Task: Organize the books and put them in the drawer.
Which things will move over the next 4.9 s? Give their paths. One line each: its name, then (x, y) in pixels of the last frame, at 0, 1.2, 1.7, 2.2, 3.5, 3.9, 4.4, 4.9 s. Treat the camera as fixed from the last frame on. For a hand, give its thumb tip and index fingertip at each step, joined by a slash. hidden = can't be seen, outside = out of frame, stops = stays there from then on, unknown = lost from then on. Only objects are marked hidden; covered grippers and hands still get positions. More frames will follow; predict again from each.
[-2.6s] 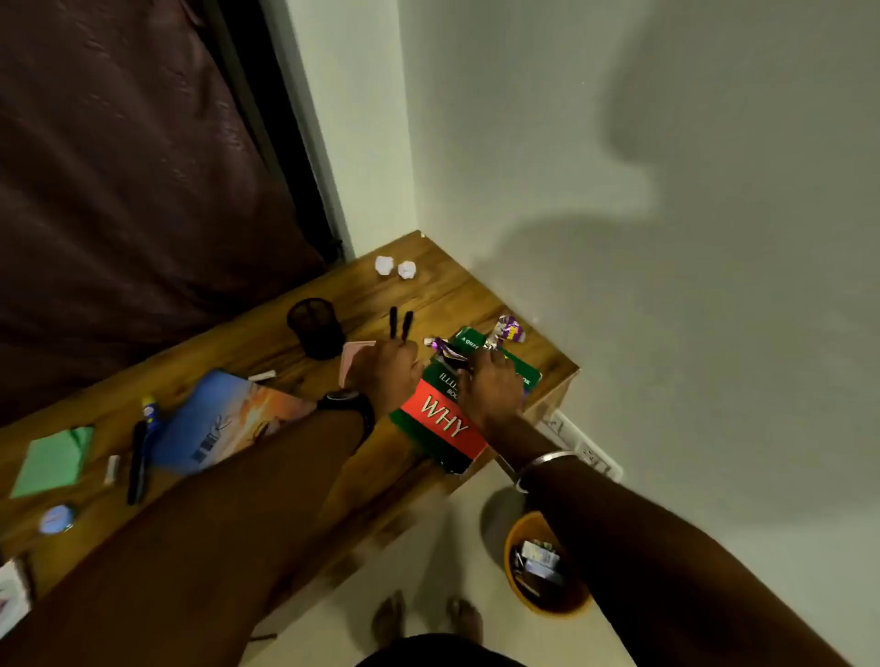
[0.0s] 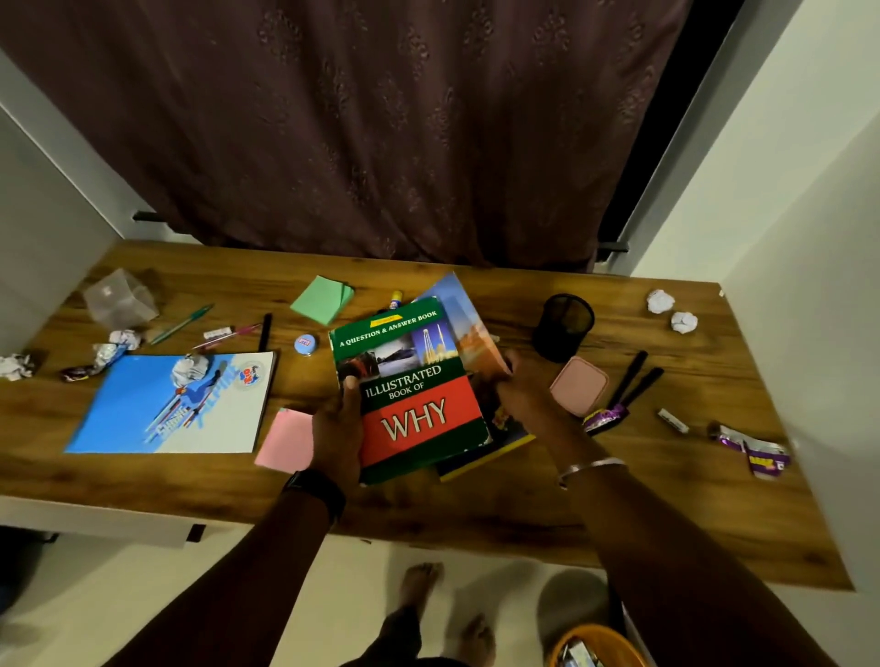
green and red WHY book: (408, 389) (167, 393) (102, 436) (113, 430) (363, 348) (483, 392) (481, 409) (481, 445)
blue and orange book: (472, 355) (187, 399) (120, 432) (142, 433) (344, 245) (496, 331) (496, 336) (510, 331)
bright blue and white notebook: (176, 403) (176, 403) (314, 402) (288, 368) (394, 227) (502, 296) (499, 287) (497, 242)
left hand: (353, 375)/(373, 385) (98, 401)/(156, 386) (50, 455)/(104, 433) (65, 446)/(114, 419) (324, 338)/(325, 319) (442, 390)/(437, 357) (457, 417)/(443, 380) (433, 424)/(442, 390)
right hand: (490, 376)/(490, 365) (228, 359)/(249, 367) (162, 374)/(197, 359) (185, 347)/(208, 337) (396, 350)/(411, 330) (512, 406)/(526, 377) (509, 424)/(525, 392) (523, 463)/(548, 415)

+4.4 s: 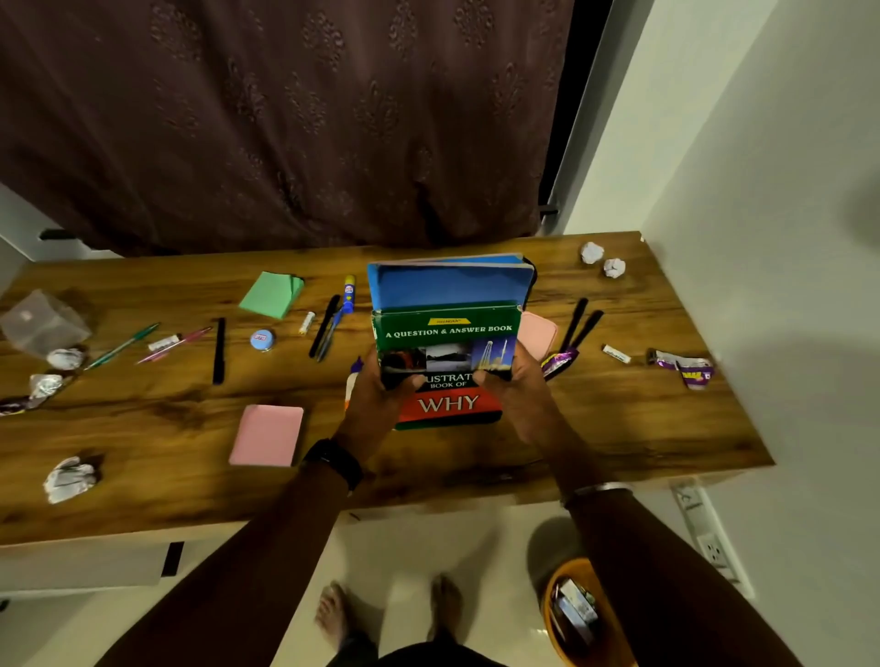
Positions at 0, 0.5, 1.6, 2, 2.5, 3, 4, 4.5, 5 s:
green and red WHY book: (447, 366) (451, 400) (529, 619) (551, 621) (566, 623) outside (675, 556) (690, 564) (705, 576)
blue and orange book: (451, 289) (463, 260) (466, 444) (477, 454) (496, 454) (600, 538) hidden hidden hidden
bright blue and white notebook: (447, 261) (436, 248) hidden hidden hidden hidden hidden hidden hidden
wooden desk drawer: (529, 496) (529, 496) (560, 494) (567, 493) (586, 541) (564, 588) stops
left hand: (426, 376)/(407, 346) (405, 379)/(408, 348) (418, 564)/(434, 542) (432, 570)/(449, 549) (450, 565)/(469, 548) (554, 624)/(554, 622) (614, 526)/(604, 515) (630, 556)/(616, 542) outside
right hand: (475, 376)/(485, 345) (492, 398)/(508, 354) (573, 490)/(533, 486) (568, 492)/(535, 486) (590, 582)/(585, 573) outside (685, 533)/(687, 520) (686, 560)/(687, 554) outside/(639, 662)

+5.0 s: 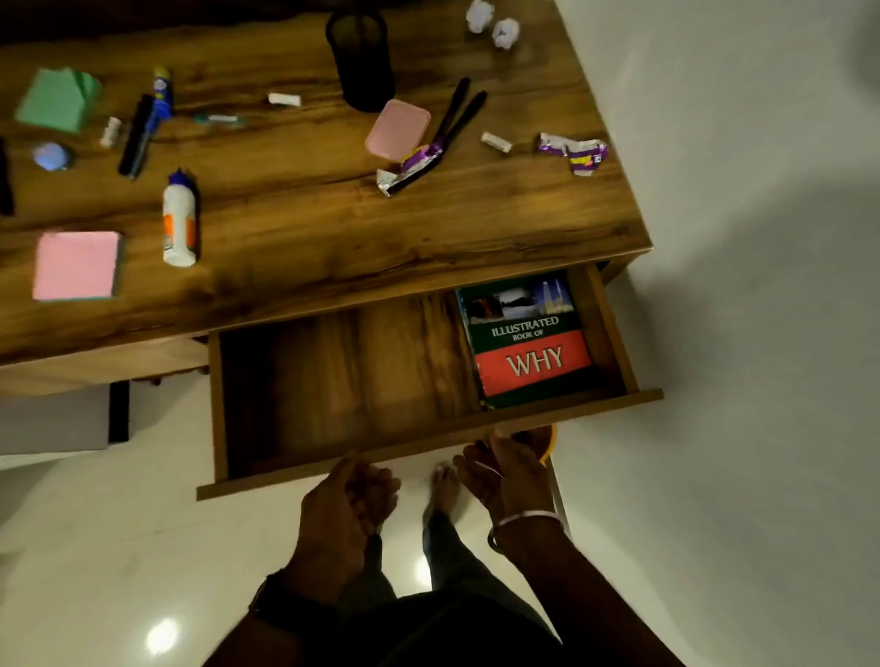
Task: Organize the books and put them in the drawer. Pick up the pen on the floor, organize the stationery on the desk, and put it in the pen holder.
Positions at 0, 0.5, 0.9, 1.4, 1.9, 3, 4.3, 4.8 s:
wooden desk drawer: (424, 378) (420, 351) (418, 317) (420, 306) stops
thin dark pen: hidden (384, 451) (384, 451) (384, 451) (384, 451) (386, 448) (289, 363) (323, 189)
left hand: (358, 459)/(380, 470) (344, 429)/(346, 425) (335, 343)/(340, 331) (334, 335)/(329, 326) (352, 445)/(352, 437) (368, 455)/(368, 446) (301, 335)/(311, 337) (340, 172)/(345, 180)
right hand: (492, 434)/(487, 432) (474, 388)/(465, 389) (464, 308)/(458, 310) (444, 327)/(443, 321) (404, 453)/(398, 453) (400, 457)/(404, 445) (323, 391)/(324, 379) (404, 209)/(392, 207)

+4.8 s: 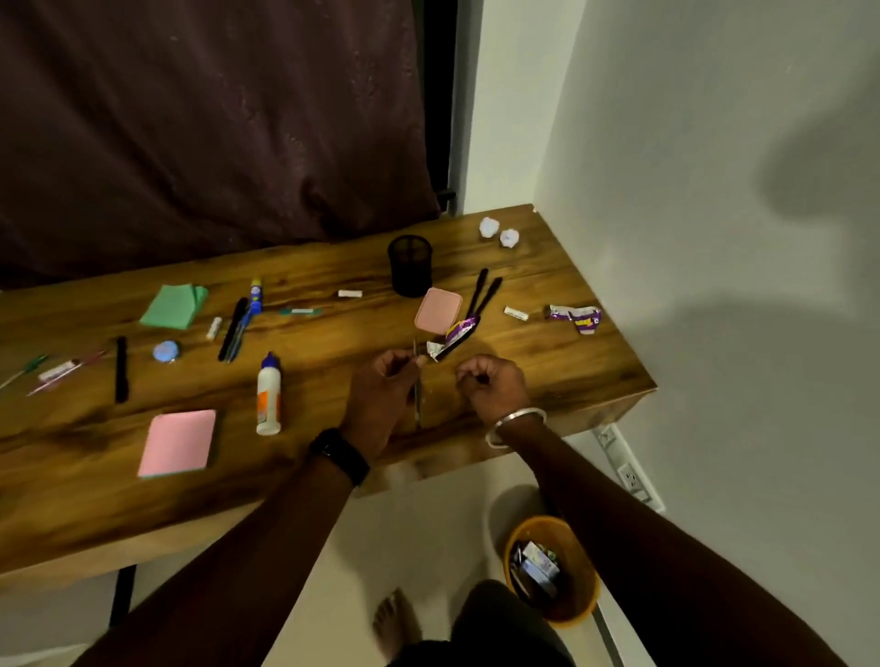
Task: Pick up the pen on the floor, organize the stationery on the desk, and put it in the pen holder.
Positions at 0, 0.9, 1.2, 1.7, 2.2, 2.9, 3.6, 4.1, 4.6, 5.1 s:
black pen: (477, 292) (477, 292) (480, 281) (444, 250) (283, 303) (184, 329) (140, 335) (90, 359) outside outside
black pen: (488, 296) (487, 300) (491, 290) (458, 266) (296, 297) (188, 326) (144, 331) hidden hidden hidden
black pen: (232, 329) (232, 329) (232, 329) (232, 329) (232, 329) (232, 329) (234, 327) (105, 355) hidden hidden
blue pen: (241, 334) (241, 334) (241, 334) (241, 334) (241, 334) (236, 337) (146, 350) (100, 360) (17, 381) outside
black marker pen: (121, 369) (121, 369) (121, 369) (121, 369) (121, 369) (121, 369) (121, 369) (115, 363) (109, 357) outside
left hand: (420, 360)/(422, 365) (483, 272)/(468, 284) (485, 279)/(482, 283) (452, 250)/(450, 269) (300, 299)/(294, 303) (199, 334)/(202, 340) (159, 333)/(173, 354) (113, 357)/(131, 367) (32, 371)/(38, 391) outside
right hand: (462, 379)/(454, 379) (479, 286)/(496, 289) (487, 272)/(498, 285) (458, 257)/(455, 259) (307, 306)/(313, 314) (217, 325)/(232, 334) (210, 323)/(237, 326) (145, 367)/(152, 378) (96, 371)/(120, 365) (81, 368)/(82, 355)

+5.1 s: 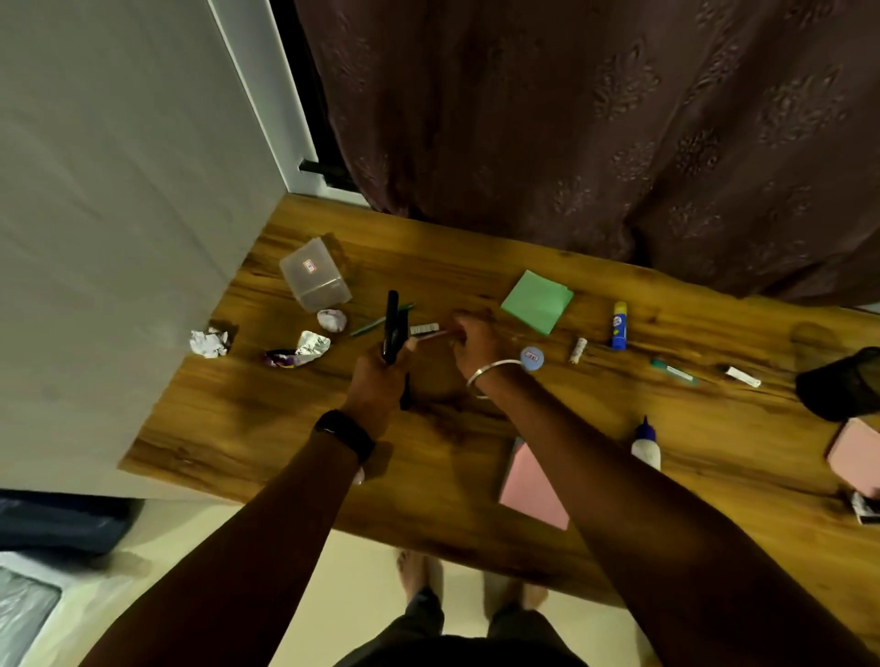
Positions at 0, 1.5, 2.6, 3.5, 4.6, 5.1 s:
black pen: (392, 330) (331, 330) (410, 310) (562, 307) (645, 312) (809, 319)
blue pen: (397, 337) (338, 339) (420, 319) (568, 321) (648, 324) (811, 337)
pink pen: (440, 333) (341, 340) hidden hidden hidden (823, 339)
green pen: (377, 322) (385, 317) (436, 350) (577, 327) (648, 325) (820, 334)
blue and yellow glue stick: (619, 326) (619, 326) (619, 326) (617, 324) (637, 362) (779, 378)
small green lead case: (674, 371) (674, 371) (674, 371) hidden (661, 378) outside
small white eraser: (424, 329) (424, 329) (561, 348) (567, 376) stops
left hand: (416, 341)/(408, 363) (361, 350)/(354, 347) (444, 328)/(441, 345) (595, 341)/(585, 350) (675, 343)/(666, 347) (850, 369)/(832, 350)
right hand: (454, 342)/(451, 324) (411, 317)/(405, 309) (548, 391)/(557, 387) (631, 338)/(625, 324) (672, 388)/(671, 371) outside

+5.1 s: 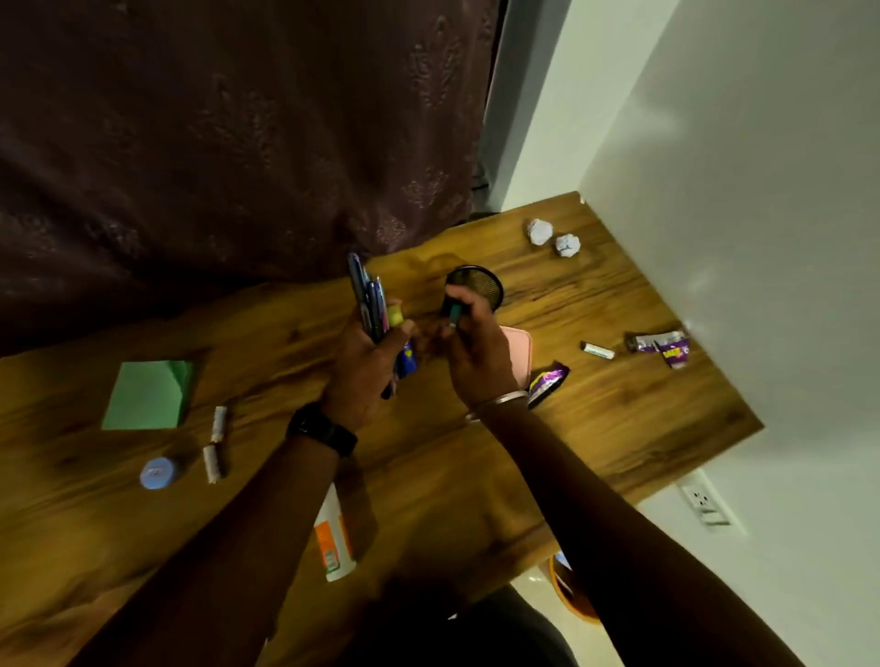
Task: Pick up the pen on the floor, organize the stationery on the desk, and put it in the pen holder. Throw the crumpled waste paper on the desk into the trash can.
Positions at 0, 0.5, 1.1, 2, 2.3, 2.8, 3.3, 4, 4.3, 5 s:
black pen: (362, 292) (420, 208) (420, 219) (417, 254) (430, 266) (447, 270) (567, 226) (633, 229) stops
blue pen: (377, 305) (431, 213) (428, 216) (429, 252) (443, 265) (458, 264) (582, 228) (647, 232) stops
pink pen: (381, 305) (445, 223) (444, 238) (442, 258) (457, 261) (482, 267) (605, 235) (663, 242) stops
green pen: (381, 298) (439, 208) (430, 208) (435, 248) hidden hidden hidden hidden hidden hidden
blue and yellow glue stick: (401, 340) (466, 247) (474, 253) hidden hidden (472, 273) (591, 236) (651, 243) stops
small green lead case: (455, 312) (506, 251) (507, 270) (492, 267) hidden hidden hidden hidden hidden hidden
black mesh pen holder: (473, 294) (473, 294) (473, 294) (473, 294) (463, 304) (460, 301) (568, 261) (634, 261) stops
purple and silver candy wrapper: (660, 347) (660, 347) (660, 347) (660, 347) (660, 347) (660, 347) (660, 347) (660, 347) (650, 344) (582, 283)
left hand: (412, 321)/(401, 305) (475, 220)/(464, 225) (463, 214)/(459, 228) (465, 258)/(451, 260) (472, 261)/(450, 258) (443, 238)/(468, 260) (543, 207)/(568, 208) (586, 292)/(588, 284) (592, 312)/(599, 304) (548, 252)/(544, 226)
right hand: (449, 319)/(449, 296) (502, 253)/(495, 248) (508, 273)/(496, 272) (493, 270)/(480, 266) (491, 286)/(481, 264) (470, 296)/(469, 270) (561, 269)/(590, 234) (627, 263)/(659, 248) (638, 342)/(643, 332) (583, 284)/(582, 263)

